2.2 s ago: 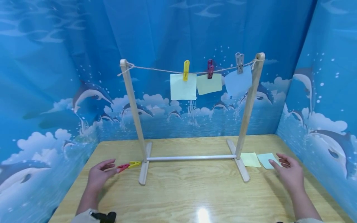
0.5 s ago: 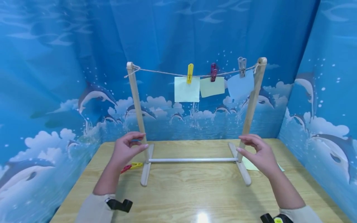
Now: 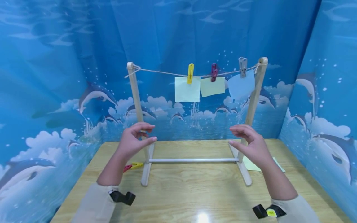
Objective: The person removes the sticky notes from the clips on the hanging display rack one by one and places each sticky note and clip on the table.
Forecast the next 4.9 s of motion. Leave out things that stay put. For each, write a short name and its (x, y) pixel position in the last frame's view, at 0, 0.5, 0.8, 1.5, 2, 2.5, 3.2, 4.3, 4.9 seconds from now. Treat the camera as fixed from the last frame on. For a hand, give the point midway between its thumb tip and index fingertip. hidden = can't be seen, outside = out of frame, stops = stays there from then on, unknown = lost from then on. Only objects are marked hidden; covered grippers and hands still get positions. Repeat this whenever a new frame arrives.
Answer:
yellow clothespin: (190, 73) (190, 73) (190, 73) (190, 73) (190, 73) (190, 73) (190, 77) (184, 70) (183, 75)
mint green sticky note: (187, 90) (187, 90) (187, 90) (187, 90) (187, 90) (189, 89) (190, 91) (192, 111) (196, 116)
left hand: (155, 132) (162, 121) (166, 111) (176, 89) (185, 75) (190, 68) (193, 74) (185, 69) (183, 72)
right hand: (230, 135) (216, 124) (211, 116) (201, 104) (197, 100) (199, 98) (200, 100) (203, 116) (207, 122)

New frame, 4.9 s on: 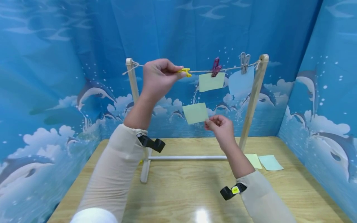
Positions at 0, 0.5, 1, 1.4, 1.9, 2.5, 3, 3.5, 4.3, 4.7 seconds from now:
yellow clothespin: (184, 72) (182, 69) (176, 75) (173, 85) (160, 92) (149, 111) (149, 125) (144, 132) (130, 145) (126, 152)
mint green sticky note: (196, 113) (199, 116) (203, 117) (211, 117) (217, 119) (227, 126) (233, 132) (240, 135) (253, 146) (261, 149)
left hand: (183, 69) (180, 68) (171, 74) (167, 85) (155, 90) (145, 109) (145, 123) (139, 130) (126, 145) (122, 153)
right hand: (207, 120) (209, 123) (213, 125) (220, 126) (227, 128) (237, 136) (243, 142) (250, 146) (263, 156) (271, 159)

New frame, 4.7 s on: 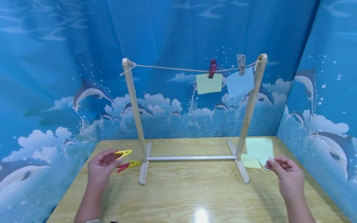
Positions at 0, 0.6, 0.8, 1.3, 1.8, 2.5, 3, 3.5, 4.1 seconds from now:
yellow clothespin: (123, 154) (122, 165) (122, 167) (123, 169) (125, 175) (128, 176) stops
mint green sticky note: (260, 149) (272, 155) (275, 155) (275, 161) (268, 168) (259, 172) (258, 174) stops
left hand: (120, 154) (118, 167) (118, 169) (118, 173) (121, 178) (122, 179) (122, 179) (119, 175) (124, 169)
right hand: (270, 159) (283, 165) (286, 166) (285, 172) (276, 178) (272, 181) (272, 181) (274, 176) (268, 167)

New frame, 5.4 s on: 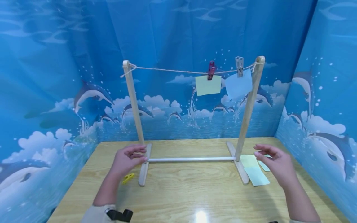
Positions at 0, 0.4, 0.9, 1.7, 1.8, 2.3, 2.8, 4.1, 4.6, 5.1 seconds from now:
purple clothespin: (211, 71) (211, 71) (211, 71) (211, 71) (211, 71) (211, 71) (211, 71) (212, 69) (211, 76) (203, 73)
left hand: (146, 151) (154, 145) (163, 136) (177, 120) (179, 118) (191, 106) (203, 92) (214, 68) (213, 76) (204, 72)
right hand: (255, 149) (251, 143) (241, 137) (230, 125) (228, 124) (220, 117) (213, 111) (211, 94) (213, 96) (213, 99)

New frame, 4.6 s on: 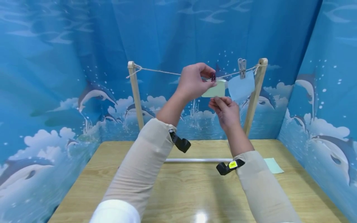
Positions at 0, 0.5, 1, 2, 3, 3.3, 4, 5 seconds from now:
purple clothespin: (213, 77) (206, 74) (205, 72) (192, 86) (177, 106) (174, 111) (162, 122) (148, 138)
yellow-green sticky note: (215, 90) (213, 91) (214, 94) (211, 107) (220, 117) (224, 121) (232, 129) (244, 140)
left hand: (215, 78) (206, 74) (204, 72) (189, 86) (176, 103) (171, 108) (160, 120) (144, 136)
right hand: (215, 97) (216, 101) (217, 105) (218, 116) (228, 125) (232, 129) (241, 138) (253, 150)

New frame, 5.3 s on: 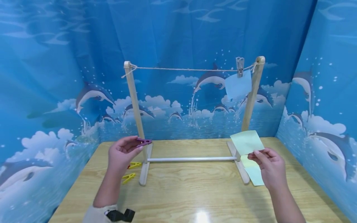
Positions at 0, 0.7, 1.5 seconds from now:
purple clothespin: (143, 142) (138, 151) (126, 163)
yellow-green sticky note: (247, 142) (252, 150) (261, 158)
left hand: (139, 141) (134, 150) (122, 163)
right hand: (256, 152) (262, 160) (272, 168)

